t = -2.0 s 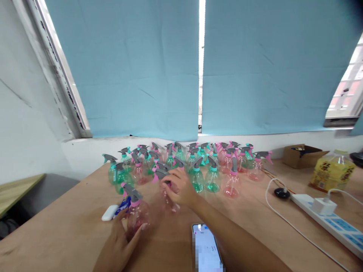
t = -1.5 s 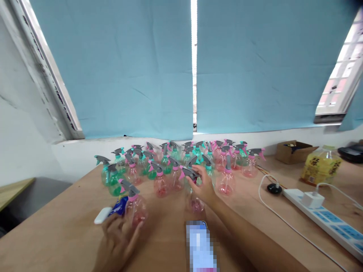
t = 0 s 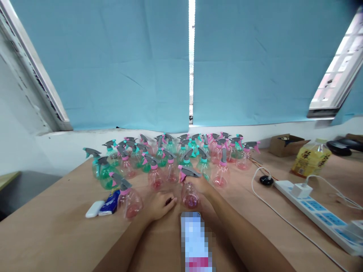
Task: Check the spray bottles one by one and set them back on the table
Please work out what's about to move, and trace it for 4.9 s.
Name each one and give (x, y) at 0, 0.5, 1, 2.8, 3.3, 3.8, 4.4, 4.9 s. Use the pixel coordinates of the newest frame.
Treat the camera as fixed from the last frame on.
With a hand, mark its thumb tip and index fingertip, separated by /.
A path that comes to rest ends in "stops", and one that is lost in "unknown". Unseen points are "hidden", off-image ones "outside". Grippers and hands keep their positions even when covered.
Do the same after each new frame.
pink spray bottle with grey head: (190, 190) (190, 190) (189, 190) (140, 188) (138, 193) stops
pink spray bottle with grey head: (155, 175) (155, 175) (155, 175) hidden hidden (155, 177) (166, 178) (186, 189)
left hand: (176, 199)/(171, 205) (175, 199)/(171, 205) (175, 199)/(171, 205) (173, 208)/(174, 205) unknown
right hand: (186, 181)/(181, 180) (185, 181)/(180, 180) (185, 181)/(182, 180) (137, 172)/(139, 174) (136, 179)/(139, 172) (153, 164)/(153, 156) (170, 160)/(167, 153) (184, 170)/(183, 164)

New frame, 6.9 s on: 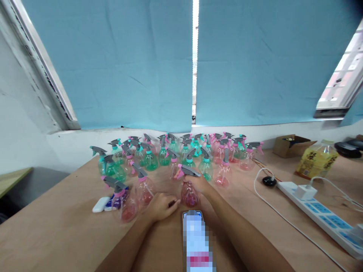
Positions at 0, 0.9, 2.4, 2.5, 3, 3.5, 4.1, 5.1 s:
pink spray bottle with grey head: (189, 189) (188, 189) (156, 180) stops
pale pink spray bottle with grey head: (175, 168) (175, 168) (175, 168) (172, 169) (178, 150) (191, 179) (189, 188) (189, 190)
right hand: (185, 180)/(179, 178) (183, 176)/(180, 169) (169, 152)/(170, 142) (169, 154)/(170, 147) (174, 135)/(173, 132) (192, 157)/(190, 150) (185, 174)/(181, 168) (186, 179)/(180, 177)

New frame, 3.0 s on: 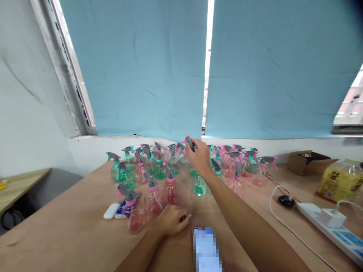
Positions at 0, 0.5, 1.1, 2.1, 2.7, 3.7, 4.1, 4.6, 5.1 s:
pale pink spray bottle with grey head: (191, 159) (204, 191) (201, 200) (202, 202) (202, 202) (199, 197) (189, 189) (184, 185) (186, 187)
right hand: (188, 145)/(187, 141) (206, 167)/(204, 160) (198, 185)/(193, 178) (199, 190)/(193, 188) (199, 191)/(191, 187) (194, 183)/(194, 174) (186, 179)/(186, 169) (180, 174)/(183, 163) (197, 161)/(197, 153)

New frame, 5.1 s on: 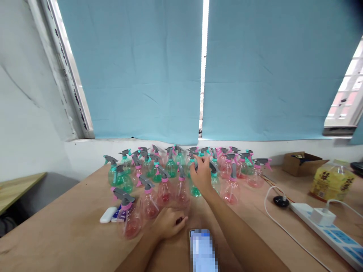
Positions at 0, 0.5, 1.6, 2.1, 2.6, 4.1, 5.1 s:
green spray bottle with grey head: (196, 183) (197, 189) (205, 205) (199, 207) (199, 207) (199, 208) (200, 188)
left hand: (186, 218)/(180, 225) (186, 219)/(179, 225) (187, 216)/(191, 215) (184, 214)/(185, 216) (183, 214)/(183, 218) (185, 213)/(184, 217) (187, 213)/(188, 215)
right hand: (194, 163)/(194, 156) (199, 173)/(197, 172) (198, 190)/(192, 185) (192, 194)/(186, 191) (192, 193)/(185, 190) (194, 194)/(189, 193) (198, 188)/(203, 174)

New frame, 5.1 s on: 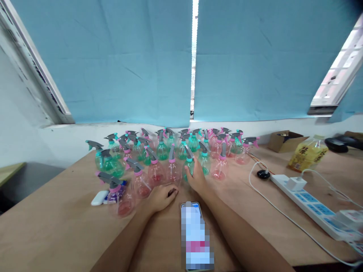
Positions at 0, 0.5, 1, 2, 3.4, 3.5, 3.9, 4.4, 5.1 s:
green spray bottle with grey head: (204, 162) (204, 162) (204, 162) (202, 162) (201, 167) (201, 168) (199, 175) (196, 181) (195, 183)
right hand: (188, 168)/(193, 155) (185, 169)/(190, 155) (194, 165)/(194, 154) (204, 158)/(213, 150) (199, 160)/(204, 157) (198, 160)/(204, 158) (196, 162)/(197, 163) (192, 172)/(186, 164) (191, 173)/(184, 171)

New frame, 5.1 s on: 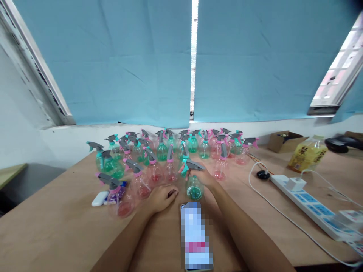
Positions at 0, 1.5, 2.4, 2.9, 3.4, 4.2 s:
green spray bottle with grey head: (194, 184) (191, 186) (203, 168) (201, 164) stops
right hand: (190, 174)/(184, 171) (186, 176)/(179, 172) (201, 164)/(207, 153) (198, 163)/(207, 152) (219, 154)/(235, 145) (215, 161)/(227, 149)

